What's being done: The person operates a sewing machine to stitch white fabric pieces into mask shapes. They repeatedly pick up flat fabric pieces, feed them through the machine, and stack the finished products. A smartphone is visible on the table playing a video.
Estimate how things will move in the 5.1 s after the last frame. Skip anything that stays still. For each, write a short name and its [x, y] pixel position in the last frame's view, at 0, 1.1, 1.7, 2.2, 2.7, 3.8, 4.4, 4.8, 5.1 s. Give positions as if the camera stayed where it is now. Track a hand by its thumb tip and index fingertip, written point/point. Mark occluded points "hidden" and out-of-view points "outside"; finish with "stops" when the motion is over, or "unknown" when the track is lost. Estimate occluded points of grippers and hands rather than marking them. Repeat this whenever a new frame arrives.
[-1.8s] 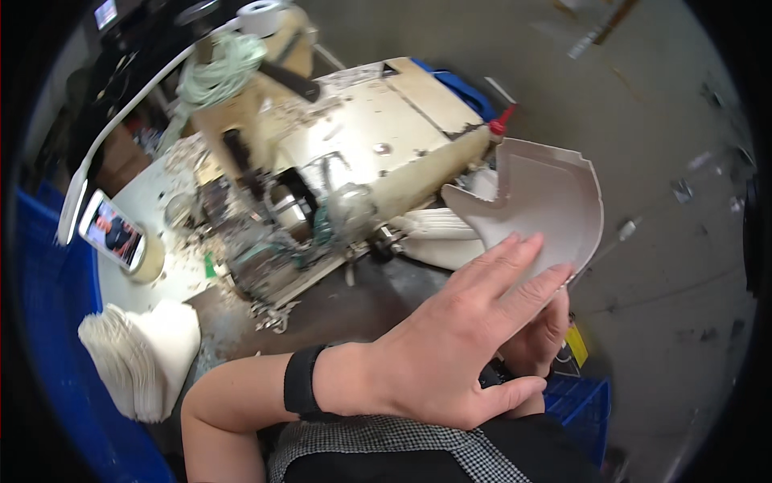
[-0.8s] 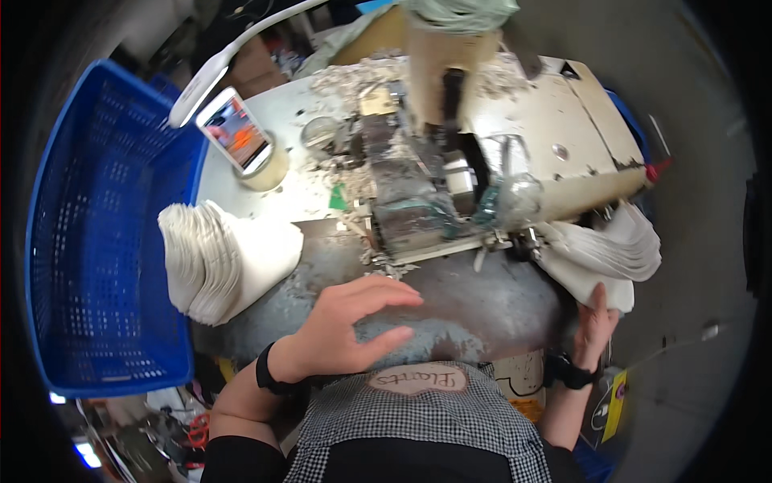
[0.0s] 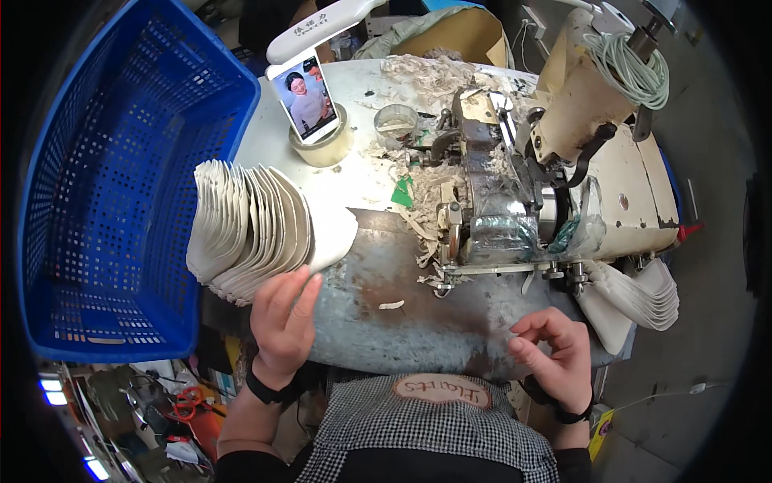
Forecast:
white curved fabric piece: [323, 235] [361, 246] [443, 335] [456, 310] [460, 307] [544, 299] [439, 237] [442, 218] [503, 250]
left hand: [303, 296]/[316, 278] [316, 309]/[309, 290] [444, 304]/[451, 251] [492, 226]/[483, 220] [482, 216]/[464, 221] [519, 265]/[513, 251] [472, 195]/[468, 182] [485, 180]/[479, 167] [510, 187]/[499, 171]
right hand: [511, 344]/[517, 333] [452, 362]/[452, 304] [521, 342]/[499, 340] [529, 304]/[528, 281] [525, 281]/[517, 260] [602, 268]/[600, 259] [481, 314]/[483, 264] [489, 295]/[496, 246] [523, 281]/[532, 249]

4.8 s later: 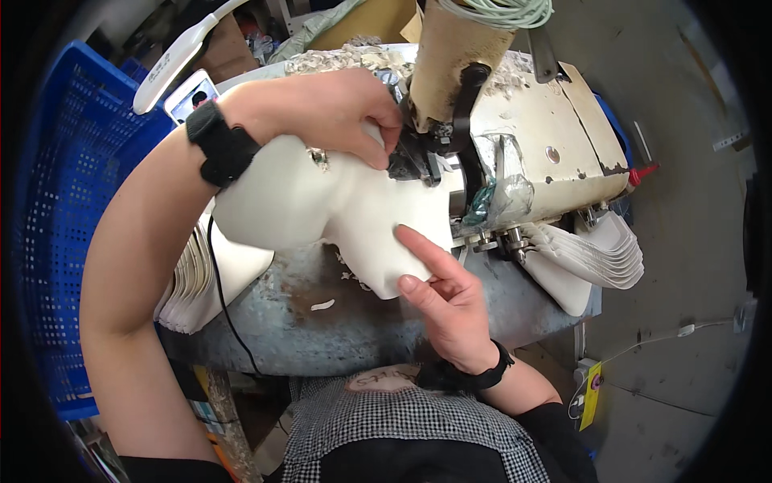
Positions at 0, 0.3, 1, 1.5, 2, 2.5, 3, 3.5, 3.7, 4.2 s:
white curved fabric piece: [338, 211] [414, 232] [447, 221] [495, 197] [473, 256] [409, 274] [413, 271] [451, 253] [453, 269] [374, 258]
left hand: [376, 163]/[372, 150] [407, 164]/[397, 149] [409, 176]/[386, 179] [424, 186]/[396, 197] [449, 259]/[459, 255] [406, 225]/[387, 244] [421, 209]/[397, 235] [416, 250]/[402, 229] [415, 244]/[407, 225] [356, 181]/[351, 168]
right hand: [402, 283]/[403, 230] [443, 261]/[448, 225] [512, 197]/[488, 176] [551, 156]/[527, 133] [545, 300]/[550, 274] [470, 308]/[474, 274] [473, 294]/[475, 262] [506, 289]/[514, 266] [503, 320]/[512, 297] [378, 398]/[368, 285]

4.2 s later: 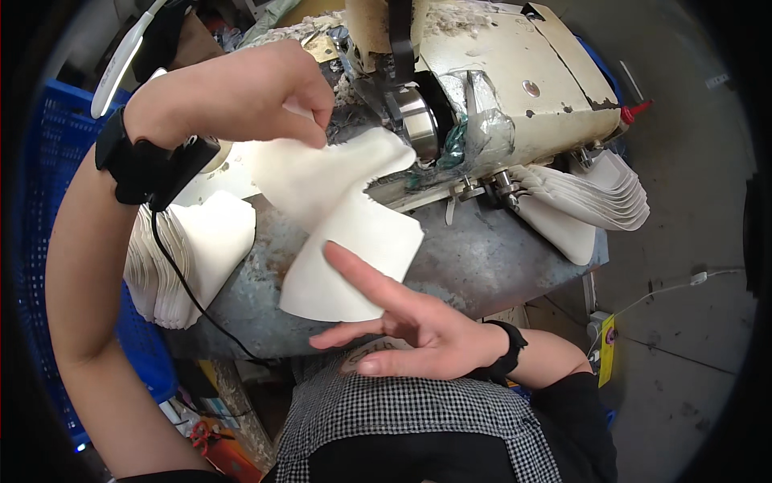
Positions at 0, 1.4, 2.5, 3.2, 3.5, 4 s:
white curved fabric piece: [340, 215] [366, 196] [443, 143] [509, 227] [459, 235] [428, 237]
left hand: [313, 138]/[308, 127] [372, 118]/[364, 110] [381, 122]/[359, 147] [382, 188]/[371, 205] [345, 182]/[336, 196] [328, 171]/[314, 189]
right hand: [364, 371]/[339, 246] [368, 347]/[387, 193] [490, 173]/[465, 132] [545, 313]/[549, 295] [475, 324]/[480, 306] [434, 324]/[449, 294]

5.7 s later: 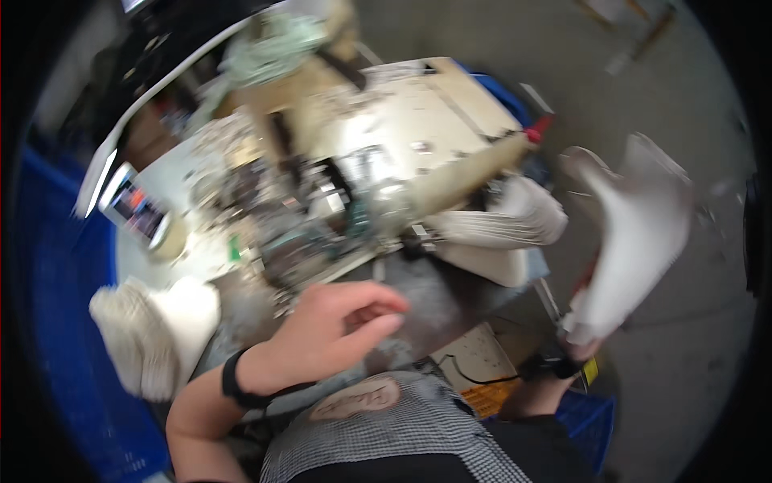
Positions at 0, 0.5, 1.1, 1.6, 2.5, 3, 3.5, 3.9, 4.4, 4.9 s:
white curved fabric piece: [633, 229] [616, 242] [616, 263] [493, 283] [423, 305] [422, 292] [467, 301] [611, 249] [522, 245] [536, 227]
left hand: [392, 321]/[400, 307] [398, 322]/[401, 317] [413, 315]/[417, 296] [359, 285]/[366, 250] [347, 262]/[348, 262] [333, 250]/[338, 261] [343, 257]/[356, 263] [360, 285]/[370, 280] [484, 286]/[482, 252] [508, 240]/[509, 217]
right hand: [627, 289]/[621, 260] [609, 292]/[605, 259] [615, 265]/[591, 234] [508, 247]/[468, 232] [452, 283]/[375, 331] [429, 306]/[372, 343] [460, 306]/[409, 319] [609, 289]/[595, 273] [536, 263]/[533, 262] [515, 254]/[529, 230]

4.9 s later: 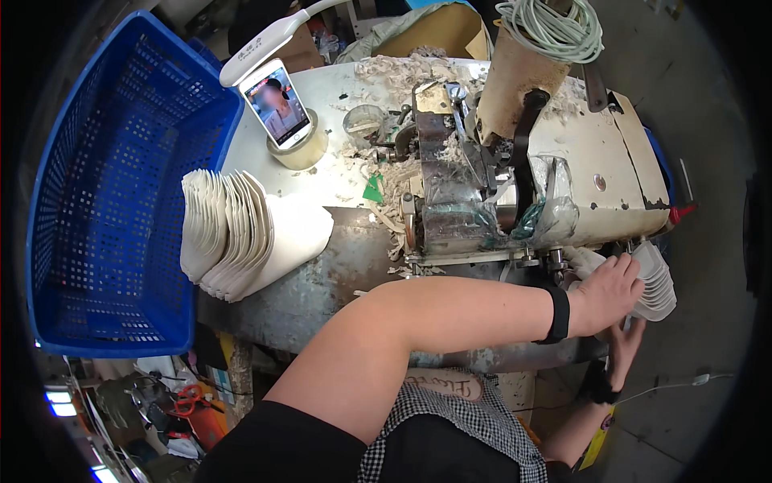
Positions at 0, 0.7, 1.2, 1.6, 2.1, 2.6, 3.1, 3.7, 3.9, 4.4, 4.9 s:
white curved fabric piece: [639, 302] [601, 301] hidden hidden hidden hidden hidden hidden hidden hidden hidden
white curved fabric piece: hidden hidden [293, 230] [293, 230] [296, 232] [300, 244] [295, 232] [300, 232] [301, 232] [306, 236] [405, 289]
left hand: [616, 302]/[627, 282] [540, 308]/[555, 284] [276, 273]/[277, 252] [286, 286]/[288, 264] [282, 253]/[273, 241] [287, 268]/[280, 254] [284, 272]/[284, 259] [284, 276]/[285, 263] stops
right hand: [609, 316]/[629, 300] [568, 319]/[595, 297] [490, 316]/[505, 288] [449, 324]/[459, 295] [432, 338]/[438, 306] [339, 314]/[348, 261] [299, 259]/[297, 235] [306, 263]/[296, 234] [309, 266]/[298, 236] [308, 271]/[305, 240] [456, 312]/[448, 273]

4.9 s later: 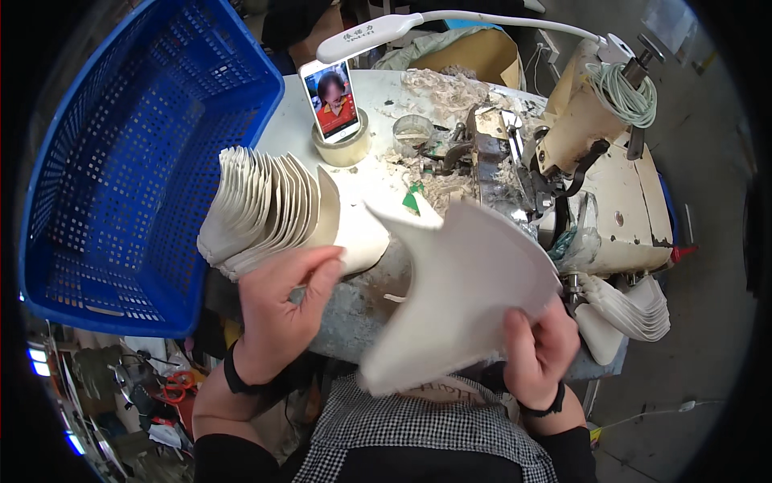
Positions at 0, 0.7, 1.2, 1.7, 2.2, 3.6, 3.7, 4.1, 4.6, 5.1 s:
white curved fabric piece: [468, 292] [445, 325] [471, 323] [477, 300] [507, 292] [467, 244] [468, 242] [470, 239] [513, 263] [543, 257]
white curved fabric piece: [344, 227] [362, 232] stops
left hand: [343, 271]/[341, 250] [418, 288]/[441, 263] [467, 277]/[470, 266] [482, 226]/[462, 244] [519, 225]/[493, 242] [479, 196]/[478, 187] [479, 193]/[477, 184] [489, 187]/[486, 177] [515, 194]/[512, 189] [505, 201]/[494, 194]
right hand: [512, 317]/[507, 281] [526, 324]/[529, 293] [541, 309]/[544, 295] [529, 288]/[526, 283] [560, 271]/[557, 270] [465, 322]/[477, 259] [460, 321]/[472, 257] [467, 306]/[482, 248] [524, 291]/[525, 267] [563, 269]/[559, 251]

